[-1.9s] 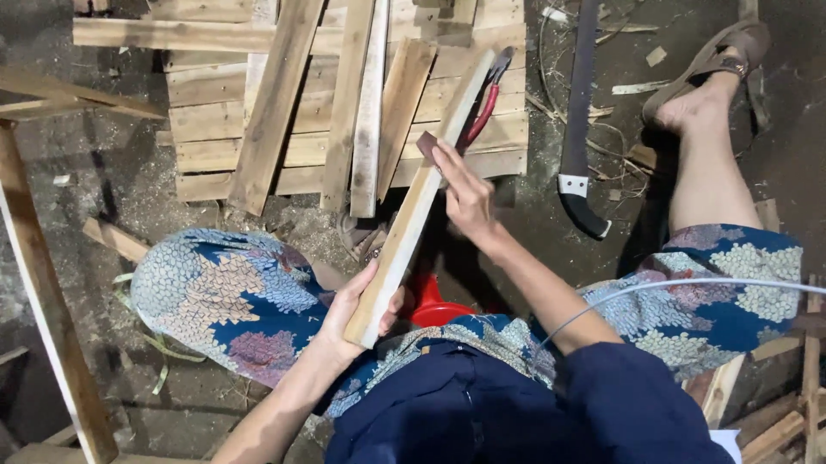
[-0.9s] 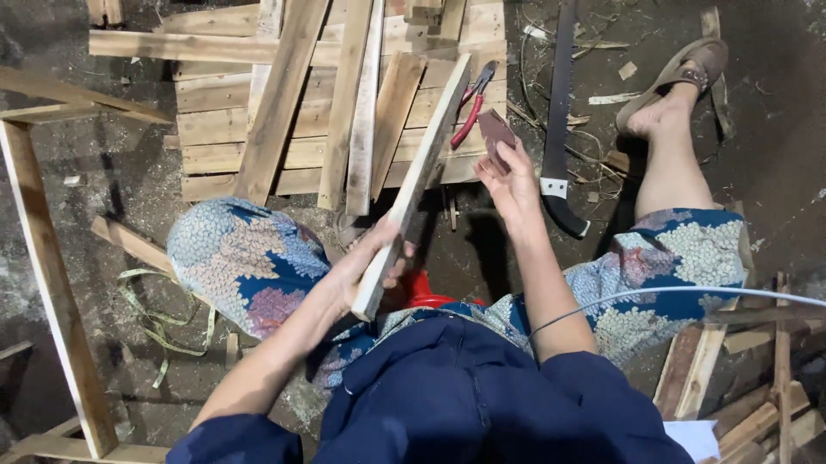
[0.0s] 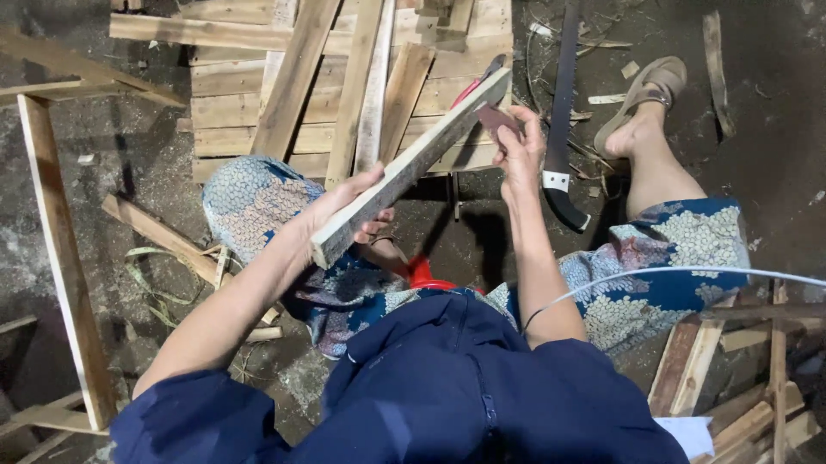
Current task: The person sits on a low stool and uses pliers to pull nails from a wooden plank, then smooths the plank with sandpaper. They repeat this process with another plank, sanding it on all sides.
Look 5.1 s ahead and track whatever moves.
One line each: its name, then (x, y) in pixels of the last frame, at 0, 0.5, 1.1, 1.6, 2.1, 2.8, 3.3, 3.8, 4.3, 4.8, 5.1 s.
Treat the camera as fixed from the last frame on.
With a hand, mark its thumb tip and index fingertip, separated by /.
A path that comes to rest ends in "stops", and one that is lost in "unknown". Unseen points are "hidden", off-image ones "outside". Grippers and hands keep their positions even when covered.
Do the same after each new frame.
pale wooden plank: (416, 161) (416, 155) (420, 154) (422, 159) (423, 163) (423, 161) (430, 160) stops
small reddish-brown sandpaper piece: (498, 122) (475, 126) (403, 151) (434, 137) (432, 144) (386, 181) (421, 153) (500, 102) (527, 102) (527, 100) (519, 103)
left hand: (381, 159)/(399, 193) (374, 139)/(398, 176) (379, 151)/(405, 162) (385, 165)/(409, 153) (395, 171)/(412, 156) (392, 174)/(410, 156) (392, 173)/(406, 159) (400, 166)/(414, 152) stops
right hand: (501, 126)/(511, 107) (466, 134)/(479, 108) (429, 156)/(409, 137) (442, 164)/(424, 145) (444, 168)/(419, 154) (413, 205)/(382, 183) (435, 168)/(414, 151) (501, 137)/(499, 97) (524, 130)/(528, 95) (520, 132)/(526, 96) (514, 131)/(516, 93)

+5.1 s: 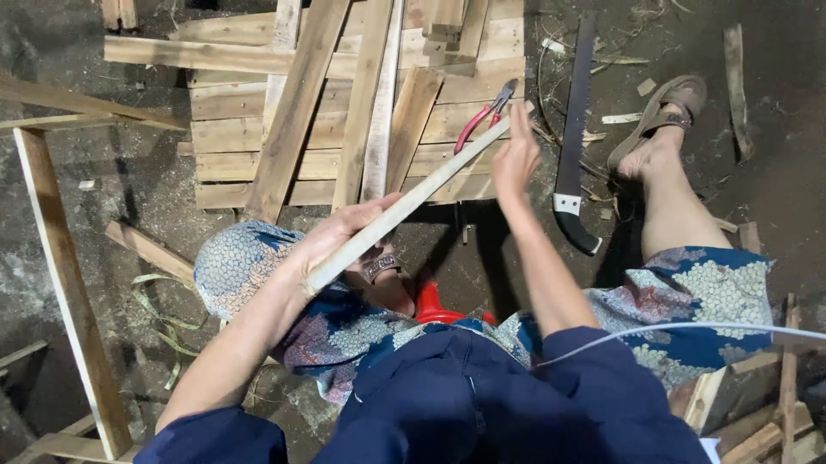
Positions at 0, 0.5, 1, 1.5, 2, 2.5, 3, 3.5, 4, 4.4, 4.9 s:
pale wooden plank: (421, 193) (406, 192) (413, 197) (406, 200) (405, 197) (402, 198) (400, 196) (397, 194) (403, 188) (403, 194) (405, 195)
small reddish-brown sandpaper piece: (516, 112) (512, 96) (520, 101) (512, 109) (516, 97) (518, 106) (497, 97) (481, 106) (497, 99) (508, 103) (520, 104)
left hand: (382, 207)/(403, 192) (375, 213)/(391, 190) (378, 221)/(396, 198) (374, 218)/(393, 198) (369, 228)/(389, 217) (366, 206)/(378, 222) (362, 215)/(383, 208) (355, 205)/(373, 213) (369, 206)/(383, 211) (372, 210)/(388, 195) (374, 212)/(391, 196)
right hand: (512, 141)/(513, 102) (506, 132)/(511, 89) (513, 128)/(518, 88) (501, 140)/(508, 99) (506, 124)/(512, 86) (507, 132)/(517, 95) (489, 135)/(492, 92) (478, 140)/(480, 95) (497, 126)/(488, 94) (511, 129)/(505, 94) (520, 130)/(517, 98)

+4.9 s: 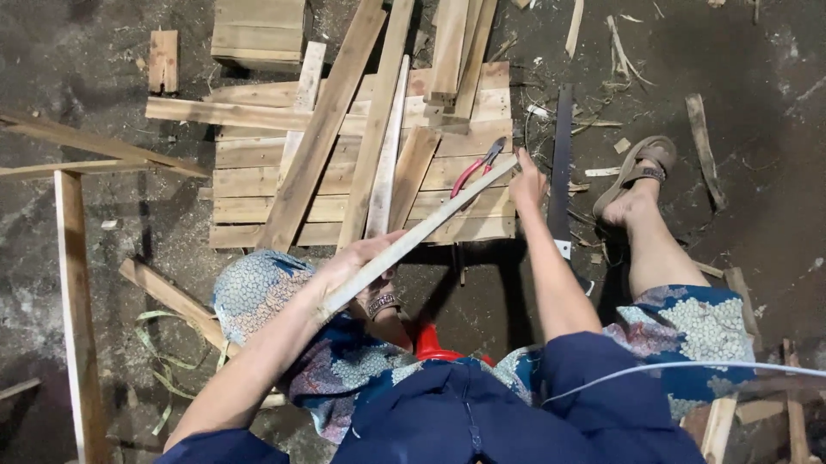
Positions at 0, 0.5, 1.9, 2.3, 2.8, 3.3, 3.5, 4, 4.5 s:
small reddish-brown sandpaper piece: (521, 155) (499, 161) (383, 252) (423, 212) (441, 205) (485, 175) (378, 263) (412, 229) (504, 153)
right hand: (523, 178)/(519, 150) (504, 185)/(499, 153) (413, 262)/(385, 240) (436, 232)/(418, 211) (448, 233)/(430, 200) (482, 208)/(473, 171) (398, 273)/(374, 254) (433, 248)/(413, 220) (510, 181)/(502, 146)

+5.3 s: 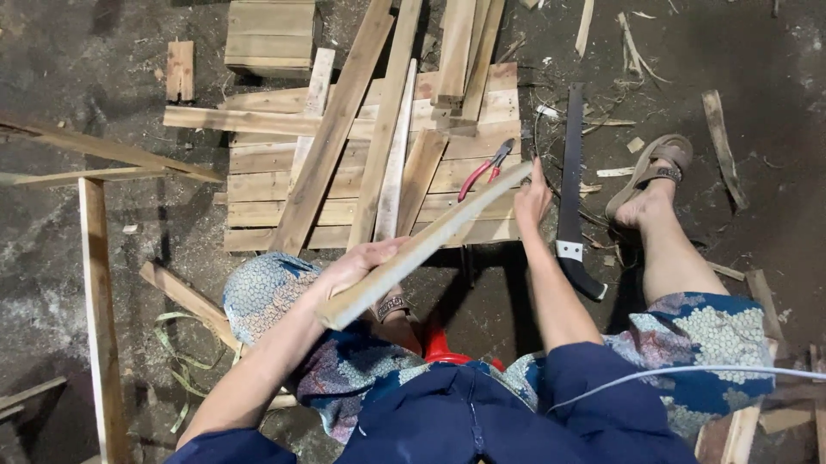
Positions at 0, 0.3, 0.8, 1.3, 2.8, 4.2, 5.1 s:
small reddish-brown sandpaper piece: (536, 165) (534, 163) (533, 165) (527, 166) (451, 208) (372, 273) (438, 217)
left hand: (402, 250)/(414, 238) (403, 251)/(415, 242) (400, 251)/(412, 242) (402, 249)/(414, 241) (396, 246)/(409, 237) (399, 243)/(414, 241) (385, 244)/(404, 228)
right hand: (529, 188)/(534, 156) (528, 189)/(538, 156) (523, 189)/(532, 158) (520, 198)/(529, 162) (463, 236)/(452, 199) (406, 279)/(376, 261) (456, 237)/(437, 208)

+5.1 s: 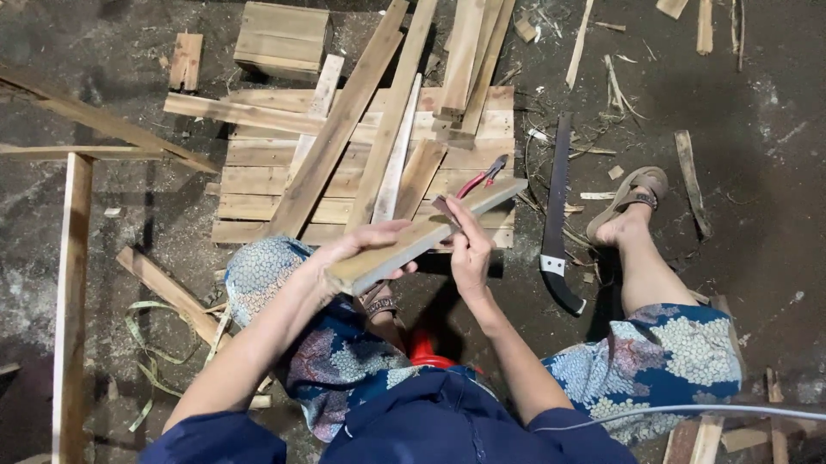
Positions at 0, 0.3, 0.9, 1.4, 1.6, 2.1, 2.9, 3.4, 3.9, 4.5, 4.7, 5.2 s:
pale wooden plank: (430, 232) (429, 221) (447, 196) (498, 199) (502, 202) (500, 207) (439, 197) (432, 191) (446, 195) (436, 197) (432, 198) (399, 197)
small reddish-brown sandpaper piece: (445, 209) (446, 206) (391, 180) (426, 205) (461, 206) (512, 202) (507, 192) (427, 186) (375, 206) (470, 187) (458, 195) (494, 166)
left hand: (393, 230)/(409, 219) (328, 178)/(382, 196) (354, 160)/(393, 157) (407, 156)/(392, 148) (430, 180)/(414, 157) (404, 237)/(397, 205) (363, 226)/(353, 201) (368, 179)/(368, 171) (363, 174)/(375, 182) (372, 203)/(376, 190) (419, 192)/(413, 175) (347, 200)/(367, 179)
right hand: (460, 229)/(446, 199) (463, 229)/(447, 200) (416, 224)/(397, 191) (443, 231)/(430, 199) (467, 229)/(463, 200) (511, 223)/(519, 196) (506, 204)/(516, 187) (433, 214)/(426, 184) (399, 223)/(382, 199) (474, 207)/(476, 177) (462, 209)/(461, 181) (494, 184)/(494, 156)

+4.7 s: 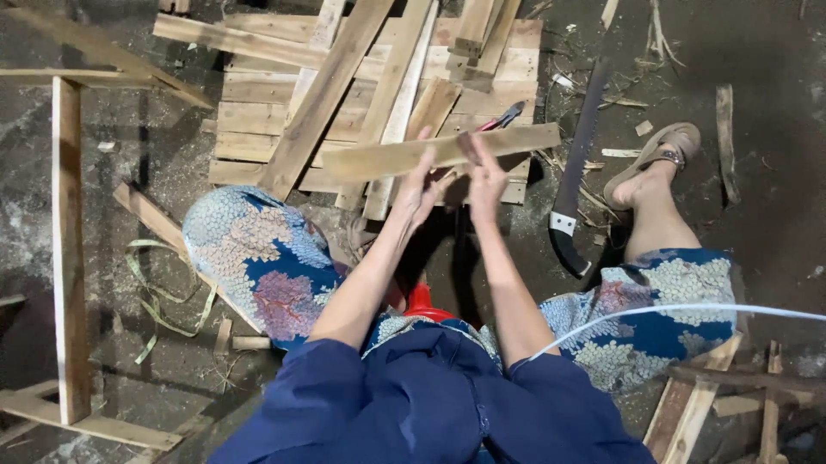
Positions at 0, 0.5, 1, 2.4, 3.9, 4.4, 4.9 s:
pale wooden plank: (441, 151) (405, 148) (399, 143) (387, 194) (386, 173) (386, 178) (394, 175)
small reddish-brown sandpaper piece: (470, 148) (513, 116) (457, 124) (530, 103) (388, 158) (353, 195) (404, 150)
left hand: (427, 144)/(422, 124) (348, 149)/(370, 127) (335, 150)/(360, 125) (408, 205)/(406, 179) (402, 177)/(393, 166) (403, 177)/(398, 158) (408, 175)/(400, 165)
right hand: (473, 165)/(474, 132) (510, 137)/(514, 104) (470, 144)/(476, 114) (534, 143)/(536, 96) (417, 196)/(399, 150) (392, 221)/(366, 186) (413, 190)/(395, 151)

